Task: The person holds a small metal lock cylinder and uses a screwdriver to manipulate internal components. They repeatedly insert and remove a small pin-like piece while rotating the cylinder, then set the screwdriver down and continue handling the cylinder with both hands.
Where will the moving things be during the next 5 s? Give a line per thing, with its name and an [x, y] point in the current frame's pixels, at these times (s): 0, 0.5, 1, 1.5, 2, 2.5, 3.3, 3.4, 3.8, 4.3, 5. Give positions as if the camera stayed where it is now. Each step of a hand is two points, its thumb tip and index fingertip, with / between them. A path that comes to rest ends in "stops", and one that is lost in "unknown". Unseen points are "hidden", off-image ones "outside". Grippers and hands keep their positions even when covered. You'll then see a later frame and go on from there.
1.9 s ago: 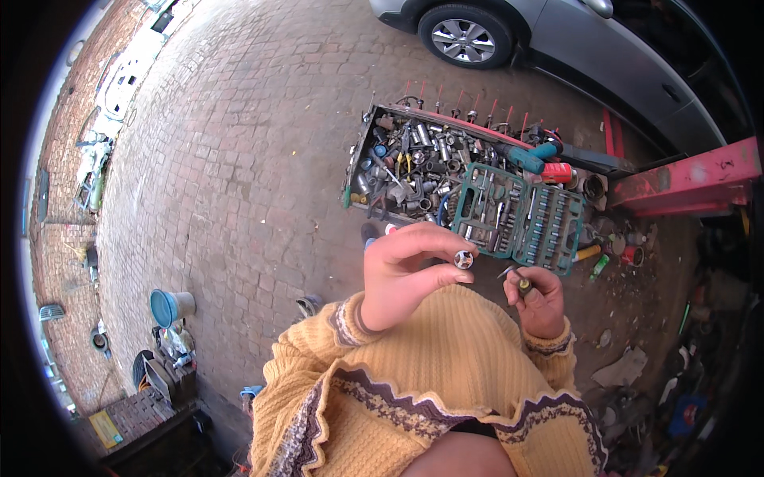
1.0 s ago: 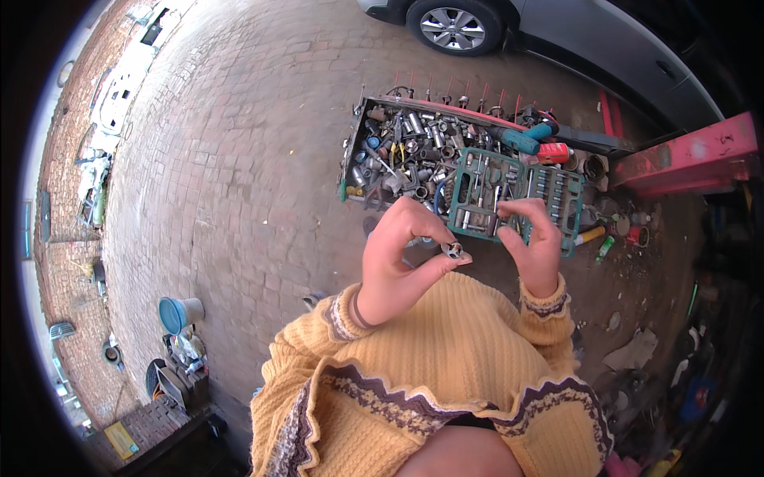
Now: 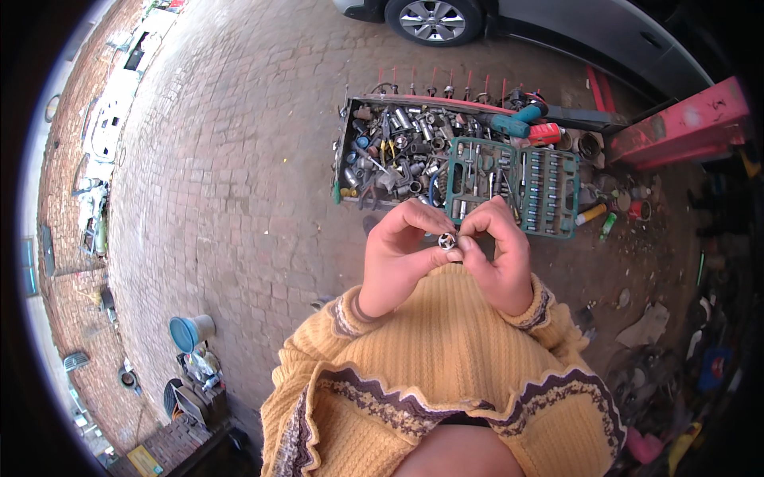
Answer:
small metal cylinder: [448, 241] [426, 221] [441, 224] [458, 227] [458, 227] [462, 236] [447, 232] [447, 235] [458, 256] [464, 266] [423, 228]
left hand: [455, 249]/[443, 230] [433, 229]/[420, 216] [444, 233]/[438, 216] [449, 231]/[458, 220] [449, 224]/[455, 219] [455, 234]/[461, 222] [440, 240]/[448, 217] [445, 248]/[451, 222] [463, 270]/[465, 226] [448, 271]/[461, 230] [428, 245]/[400, 196]
right hand: [461, 237]/[468, 237] [439, 228]/[453, 221] [454, 227]/[470, 223] [471, 235]/[480, 235] [464, 235]/[477, 232] [476, 242]/[477, 242] [481, 258]/[486, 252] [482, 254]/[490, 245] [466, 255]/[481, 251] [459, 258]/[476, 249] [506, 204]/[515, 198]

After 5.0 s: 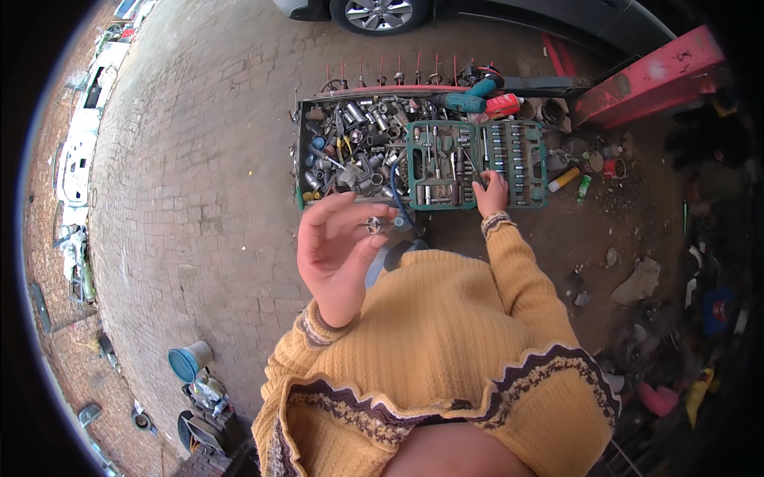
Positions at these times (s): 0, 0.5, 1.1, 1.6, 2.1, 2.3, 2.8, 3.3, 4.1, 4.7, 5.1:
small metal cylinder: [374, 224] [386, 241] [397, 230] [397, 234] [400, 237] [399, 240] [397, 245] [388, 235] [390, 236] [392, 231] [396, 229]
black and yellow screwdriver: [476, 174] [505, 161] [514, 232] [496, 233] [494, 238] [493, 243] [485, 249] [494, 247] [473, 250] [468, 248] [469, 242]
left hand: [382, 240]/[344, 195] [391, 252]/[365, 219] [395, 245]/[384, 207] [397, 248]/[384, 211] [397, 249]/[386, 215] [395, 250]/[384, 219] [391, 252]/[383, 227] [381, 249]/[372, 210] [385, 251]/[372, 222] [390, 249]/[374, 226] [393, 248]/[376, 223]
right hand: [472, 182]/[480, 175] [504, 171]/[512, 167] [544, 236]/[551, 219] [529, 232]/[535, 221] [528, 237]/[534, 226] [530, 238]/[535, 231] [526, 244]/[531, 237] [534, 242]/[541, 236] [513, 246]/[517, 236] [510, 240]/[515, 235] [509, 239]/[512, 225]

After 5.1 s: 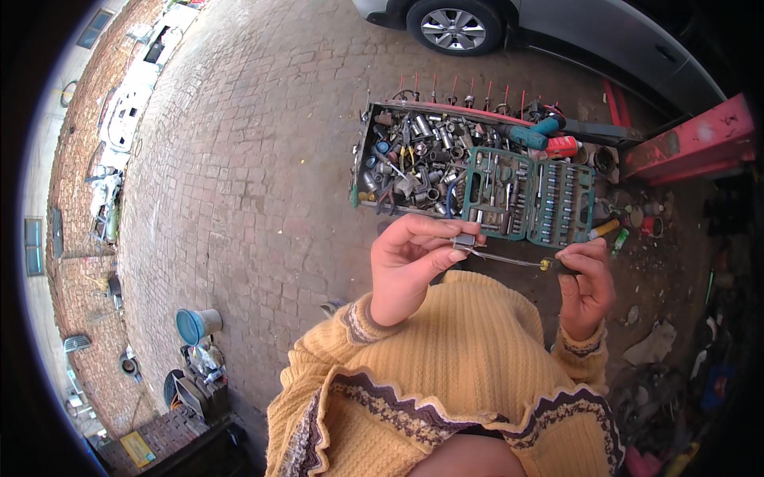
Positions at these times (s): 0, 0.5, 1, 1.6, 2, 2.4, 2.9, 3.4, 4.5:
small metal cylinder: [464, 241] [464, 239] [468, 240] [454, 238] [446, 234] [453, 237] [467, 243] [487, 259] [485, 255]
black and yellow screwdriver: [534, 264] [540, 255] [555, 264] [562, 273] [569, 252] [540, 207] [546, 195] stops
left hand: [458, 258]/[448, 231] [456, 255]/[450, 232] [456, 254]/[457, 236] [445, 247]/[446, 224] [441, 244]/[439, 223] [447, 248]/[446, 222] [462, 252]/[465, 229] [477, 267]/[481, 243] [484, 259]/[493, 240]
right hand: [557, 271]/[563, 259] [561, 269]/[567, 258] [574, 282]/[575, 270] [576, 276]/[583, 266] [583, 255]/[586, 241] [535, 214]/[539, 208] [536, 202]/[538, 186] [503, 261]/[507, 250] [511, 258]/[506, 254]

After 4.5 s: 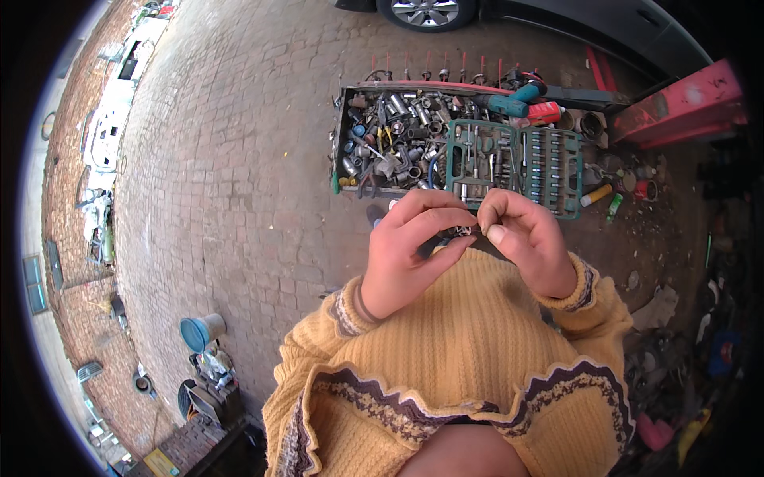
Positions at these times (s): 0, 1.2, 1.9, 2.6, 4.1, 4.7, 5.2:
small metal cylinder: [462, 231] [465, 222] [462, 223] [456, 236] [454, 240] [463, 266] [461, 259]
left hand: [463, 236]/[469, 215] [452, 224]/[459, 208] [451, 225]/[457, 212] [446, 252]/[442, 234] [442, 245]/[451, 228] [452, 272]/[452, 262] [455, 269]/[452, 243]
right hand: [491, 233]/[485, 229] [497, 231]/[488, 230] [493, 251]/[488, 249] [477, 242]/[477, 224] [479, 237]/[481, 239] [483, 268]/[501, 262] [483, 250]/[497, 242]

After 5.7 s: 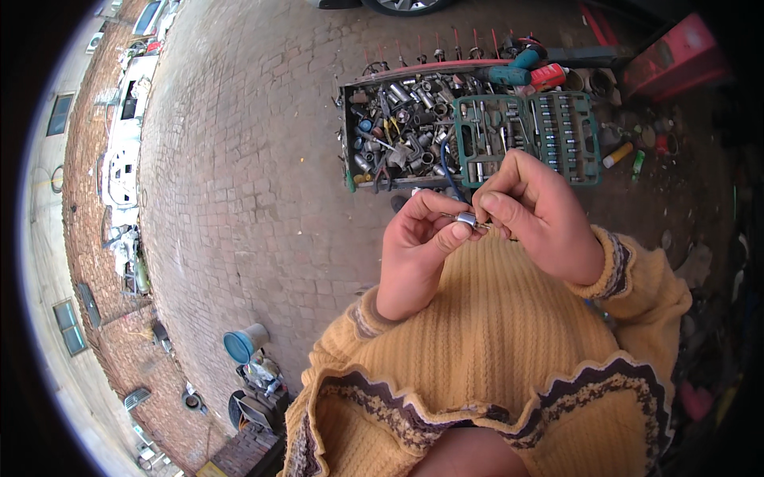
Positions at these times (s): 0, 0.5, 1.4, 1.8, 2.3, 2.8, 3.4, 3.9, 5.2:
small metal cylinder: [467, 221] [451, 209] [437, 208] [432, 208] [420, 211] [457, 225] [466, 213] [465, 214] [466, 249]
left hand: [460, 223]/[456, 210] [444, 208]/[449, 191] [480, 245]/[473, 243] [433, 215]/[440, 190] [412, 217]/[416, 204] [455, 244]/[444, 214] [454, 225]/[461, 200] [457, 224]/[464, 201] [477, 266]/[466, 227]
right hand: [484, 199]/[496, 201] [520, 191]/[518, 192] [506, 251]/[511, 246] [506, 160]/[508, 163] [505, 142]/[507, 135] [466, 226]/[473, 211] [480, 206]/[488, 207] [512, 192]/[514, 185] [474, 240]/[480, 220]

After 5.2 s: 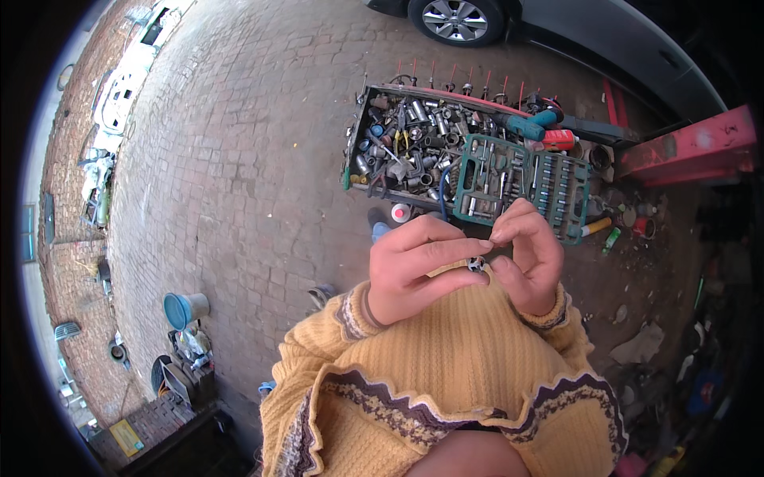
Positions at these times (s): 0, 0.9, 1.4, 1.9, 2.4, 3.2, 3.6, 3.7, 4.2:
small metal cylinder: [475, 264] [486, 252] [491, 261] [491, 264] [475, 230] [482, 245] [474, 241] [477, 241] [487, 253]
left hand: [480, 281]/[485, 243] [473, 258]/[489, 232] [475, 267]/[496, 238] [486, 280]/[495, 245] [471, 243]/[476, 220] [470, 254]/[477, 231] [471, 251]/[464, 236] [472, 251]/[467, 235] [475, 262]/[483, 241]
right hand: [482, 258]/[494, 240] [512, 257]/[506, 237] [502, 255]/[509, 244] [503, 248]/[511, 247] [493, 255]/[502, 254] [509, 238]/[499, 242] [507, 253]/[501, 257] [506, 260]/[501, 263] [530, 228]/[521, 239]

